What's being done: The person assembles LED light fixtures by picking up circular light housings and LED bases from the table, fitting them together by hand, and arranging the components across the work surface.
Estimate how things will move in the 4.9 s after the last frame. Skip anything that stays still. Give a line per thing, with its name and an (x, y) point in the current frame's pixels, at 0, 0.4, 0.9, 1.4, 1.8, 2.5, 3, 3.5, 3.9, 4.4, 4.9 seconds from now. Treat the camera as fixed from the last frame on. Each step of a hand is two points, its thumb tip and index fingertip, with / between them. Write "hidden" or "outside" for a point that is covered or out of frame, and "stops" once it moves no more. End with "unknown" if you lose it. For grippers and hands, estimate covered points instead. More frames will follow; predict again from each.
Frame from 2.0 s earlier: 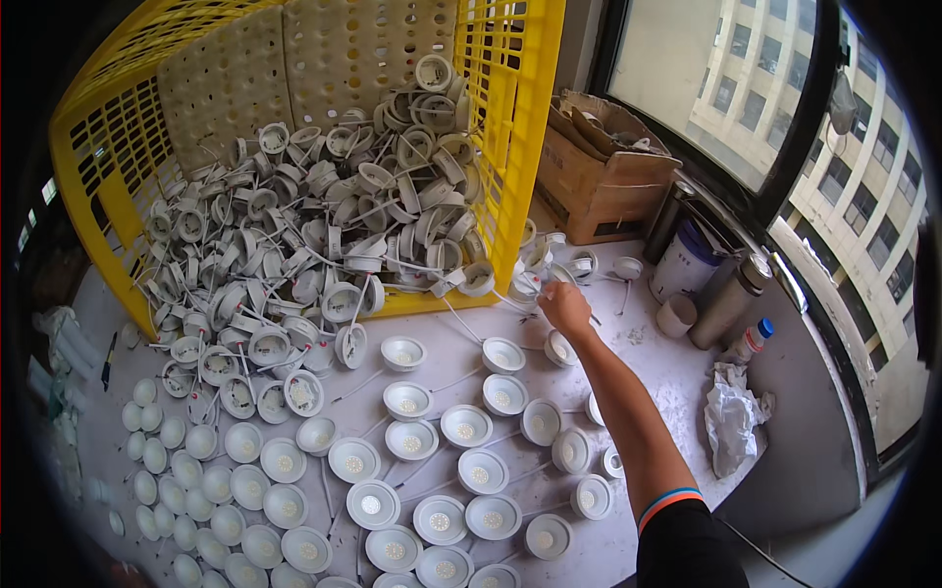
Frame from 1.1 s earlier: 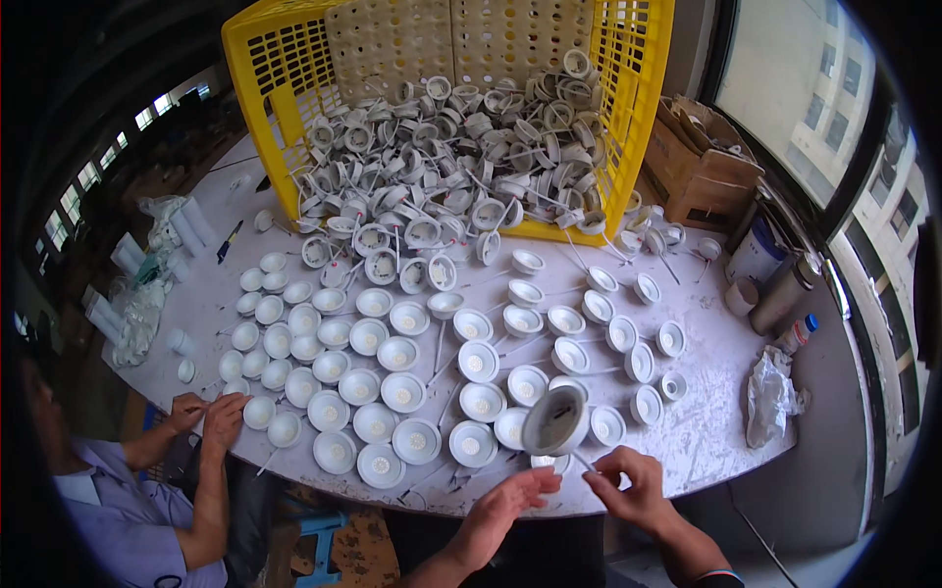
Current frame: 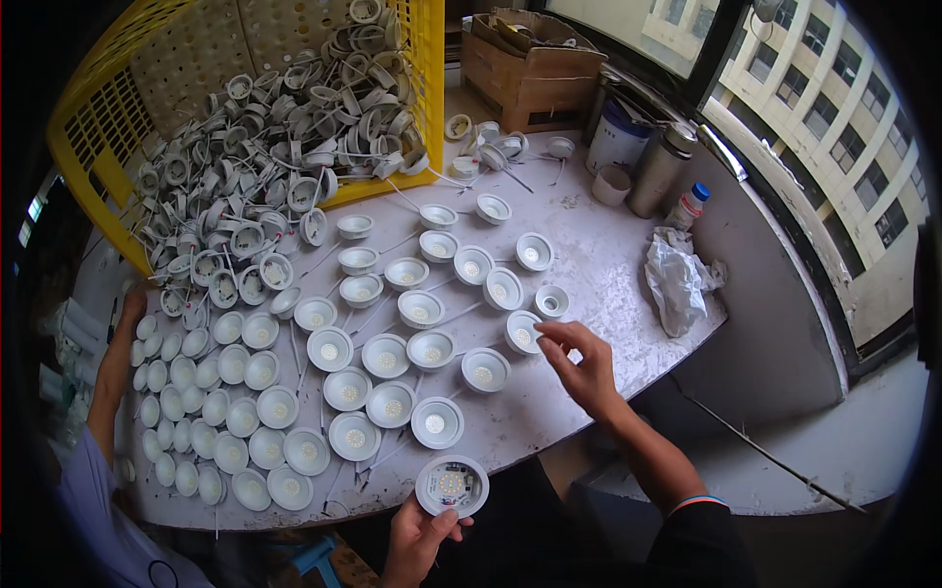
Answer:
white LED light housing with wire: (452, 487) (460, 481) (463, 473) (454, 480) (455, 486) (460, 489) (456, 488) (458, 487) (458, 487) (456, 482) (448, 465)
white reflector cup: (551, 301) (552, 303) (545, 303) (454, 477) (455, 486) (460, 489) (456, 488) (459, 487) (459, 487) (456, 482) (448, 465)
left hand: (455, 511)/(460, 496) (461, 503)/(461, 491) (459, 496)/(459, 482) (441, 500)/(455, 485) (444, 505)/(454, 489) (450, 499)/(449, 488) (450, 496)/(449, 485) (454, 499)/(446, 486) (451, 496)/(446, 486) (446, 498)/(447, 486) (440, 476)/(435, 460)
right hand: (545, 348)/(540, 328) (556, 323)/(553, 293) (551, 323)/(551, 299) (484, 501)/(451, 471) (474, 485)/(456, 446) (469, 484)/(448, 454) (467, 478)/(444, 451) (467, 476)/(442, 452) (469, 475)/(443, 453) (467, 471)/(442, 449) (476, 498)/(424, 456)

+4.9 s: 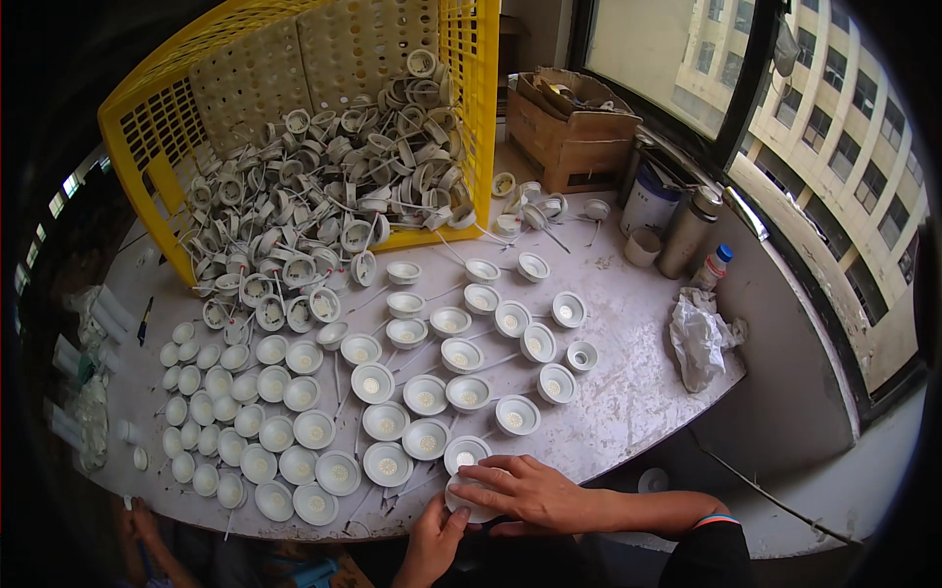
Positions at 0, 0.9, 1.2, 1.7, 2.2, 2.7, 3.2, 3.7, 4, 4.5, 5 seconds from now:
white LED light housing with wire: (474, 497) (599, 266) (576, 288) (565, 277) stops
white LED light housing with wire: (508, 225) (508, 225) (508, 225) (507, 225) (506, 227) (352, 567) (362, 575) (465, 545) (484, 527) (470, 508) (474, 508)
white reflector cup: (474, 497) (599, 266) (576, 288) (565, 277) stops
left hand: (464, 508)/(460, 493) (442, 522)/(443, 512) (445, 531)/(445, 523) (449, 526)/(448, 521) (468, 510)/(469, 498) (358, 576)/(403, 545) (378, 579)/(403, 554) (464, 558)/(466, 543) (481, 543)/(486, 538) (463, 519)/(469, 513) (466, 516)/(472, 509)
right hand: (497, 529)/(456, 485) (587, 281)/(592, 244) (568, 299)/(568, 265) (516, 210)/(521, 208) (557, 196)/(547, 187) (459, 580)/outside (460, 580)/outside (476, 532)/(455, 522) (493, 508)/(473, 502) (586, 375)/(584, 350) (584, 367)/(584, 347)

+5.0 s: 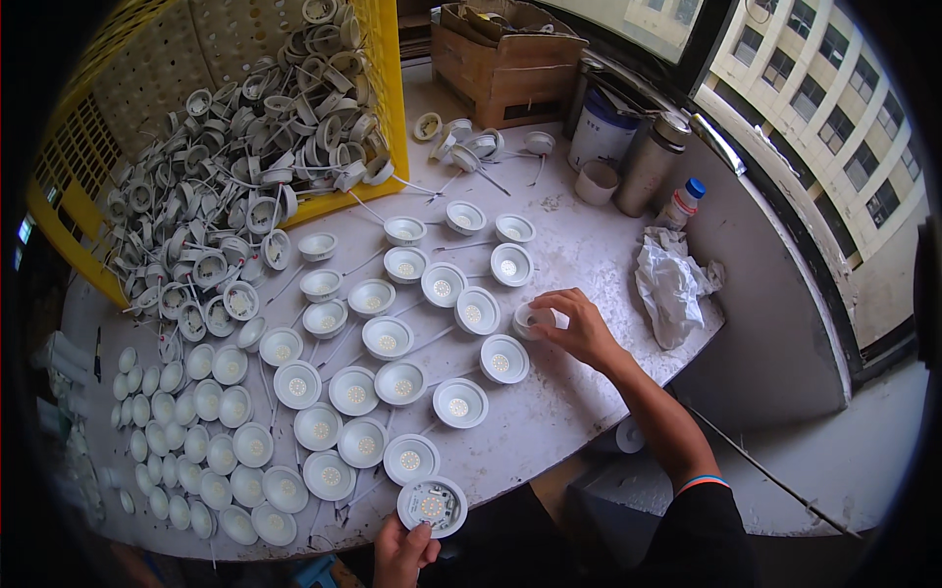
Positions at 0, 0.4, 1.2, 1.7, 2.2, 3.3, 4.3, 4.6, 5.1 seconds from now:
white LED light housing with wire: (433, 507) (442, 505) (444, 527) (438, 529) (429, 529) (422, 517) (364, 218) (366, 241) (313, 246)
white reflector cup: (534, 320) (475, 456) (444, 528) (438, 529) (429, 529) (422, 517) (365, 217) (367, 241) (314, 246)
left hand: (422, 522)/(429, 510) (412, 520)/(434, 508) (434, 546)/(435, 524) (423, 537)/(422, 520) (418, 534)/(416, 524) (412, 519)/(421, 509) (350, 514)/(353, 505) (360, 514)/(365, 508) (374, 524)/(374, 517)
right hand: (538, 332)/(535, 307) (500, 481)/(472, 442) (448, 529)/(421, 495) (442, 525)/(413, 497) (435, 518)/(407, 490) (435, 532)/(407, 471) (355, 239)/(367, 191) (362, 260)/(362, 209) (305, 268)/(302, 243)

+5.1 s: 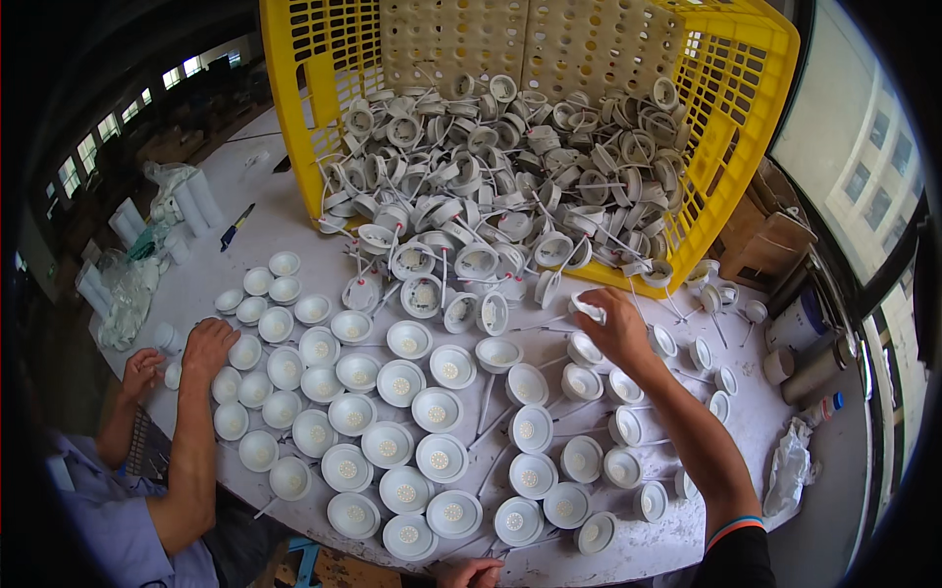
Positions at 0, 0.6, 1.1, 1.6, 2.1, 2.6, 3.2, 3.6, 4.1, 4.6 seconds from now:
white LED light housing with wire: (589, 309) (605, 320) (617, 328) stops
white LED light housing with wire: (493, 313) (543, 294) (633, 312) outside (516, 579) (515, 572) (546, 573) (552, 587) (543, 586) (540, 587)
white reflector cup: (589, 309) (605, 320) (617, 328) stops
white reflector cup: (687, 482) (687, 482) (687, 482) (687, 482) (687, 482) (702, 452) (648, 531) (560, 587) (544, 587) (540, 587)
left hand: (492, 567)/(490, 560) (522, 567)/(519, 556) outside/(496, 585) outside outside outside/(523, 582) (538, 587)/(543, 582) outside/(548, 583) outside/(543, 584) outside/(537, 583)
right hand: (575, 324)/(583, 301) (542, 281)/(551, 288) (647, 332)/(651, 330) outside (628, 575)/(630, 562) (698, 469)/(708, 446) (660, 555)/(671, 526) outside outside/(563, 564) outside/(555, 565)

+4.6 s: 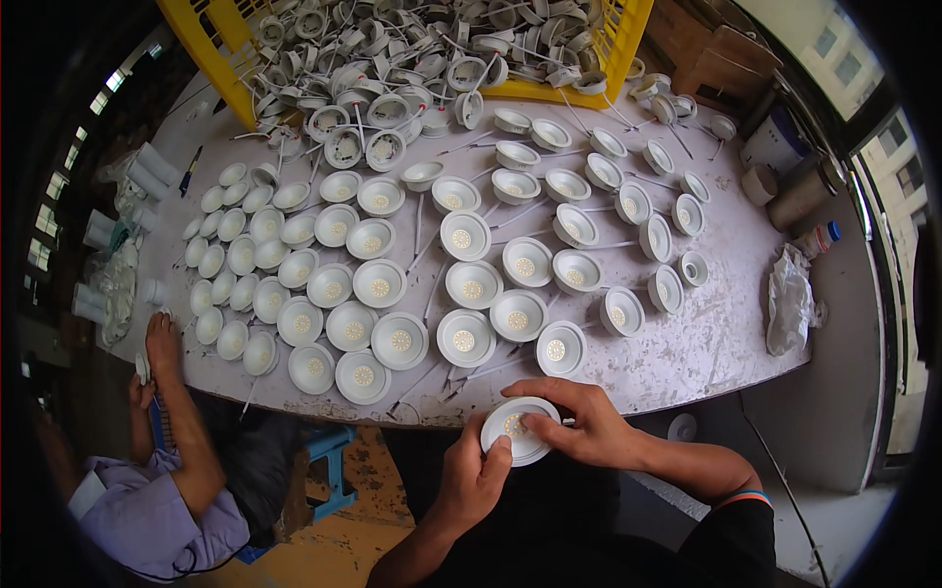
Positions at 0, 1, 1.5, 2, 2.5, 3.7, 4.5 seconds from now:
white LED light housing with wire: (520, 431) (664, 345) (655, 332) stops
white LED light housing with wire: (386, 150) (386, 150) (386, 150) (386, 150) (415, 136) (537, 428) (533, 429)
white reflector cup: (520, 431) (665, 345) (655, 332) stops
left hand: (505, 439)/(502, 419) (545, 427)/(546, 416) (530, 422)/(528, 415) (197, 361)/(195, 359) (180, 365)/(179, 365) (528, 450)/(534, 444) (528, 449)/(529, 448)
right hand: (531, 424)/(512, 389) (661, 374)/(683, 312) (659, 324)/(667, 289) (432, 140)/(426, 129) (431, 123)/(430, 117) (583, 414)/(577, 401) (686, 281)/(691, 261)

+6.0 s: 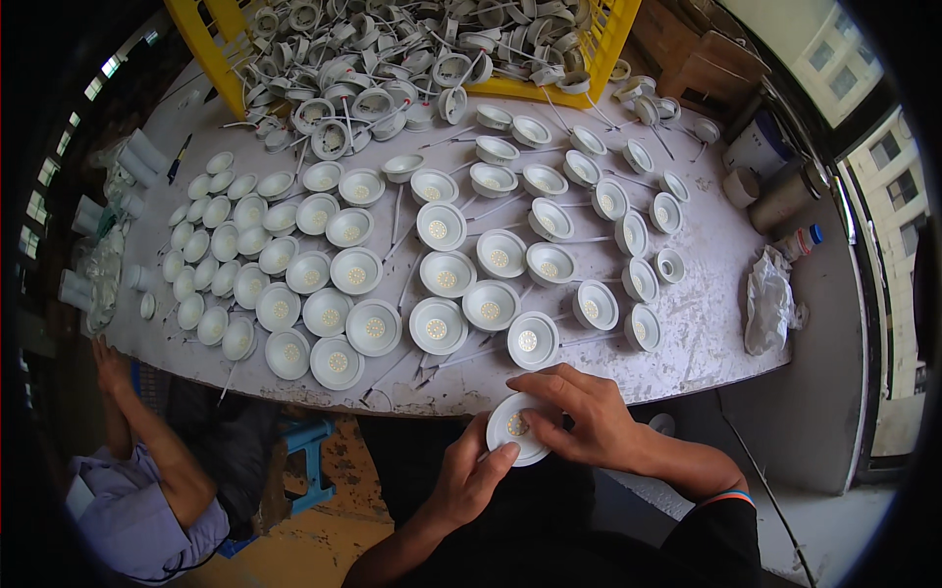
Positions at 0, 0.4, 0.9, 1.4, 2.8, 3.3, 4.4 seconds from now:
white LED light housing with wire: (521, 429) (516, 429) (514, 426) (512, 414) hidden (703, 249) (703, 249)
white LED light housing with wire: (646, 112) (646, 112) (646, 112) (646, 112) (648, 112) (665, 112) (526, 455)
white reflector cup: (521, 429) (516, 429) (514, 426) (512, 414) hidden (703, 249) (703, 249)
left hand: (510, 444)/(515, 420) (502, 436)/(502, 422) (503, 441)/(497, 424) (493, 423)/(497, 400) (520, 417)/(516, 405) (536, 415)/(531, 405) (516, 472)/(519, 434)
right hand: (531, 422)/(517, 383) (523, 421)/(510, 390) (534, 424)/(515, 384) (524, 445)/(513, 375) (659, 143)/(665, 137) (681, 128)/(681, 137) (550, 421)/(542, 402)

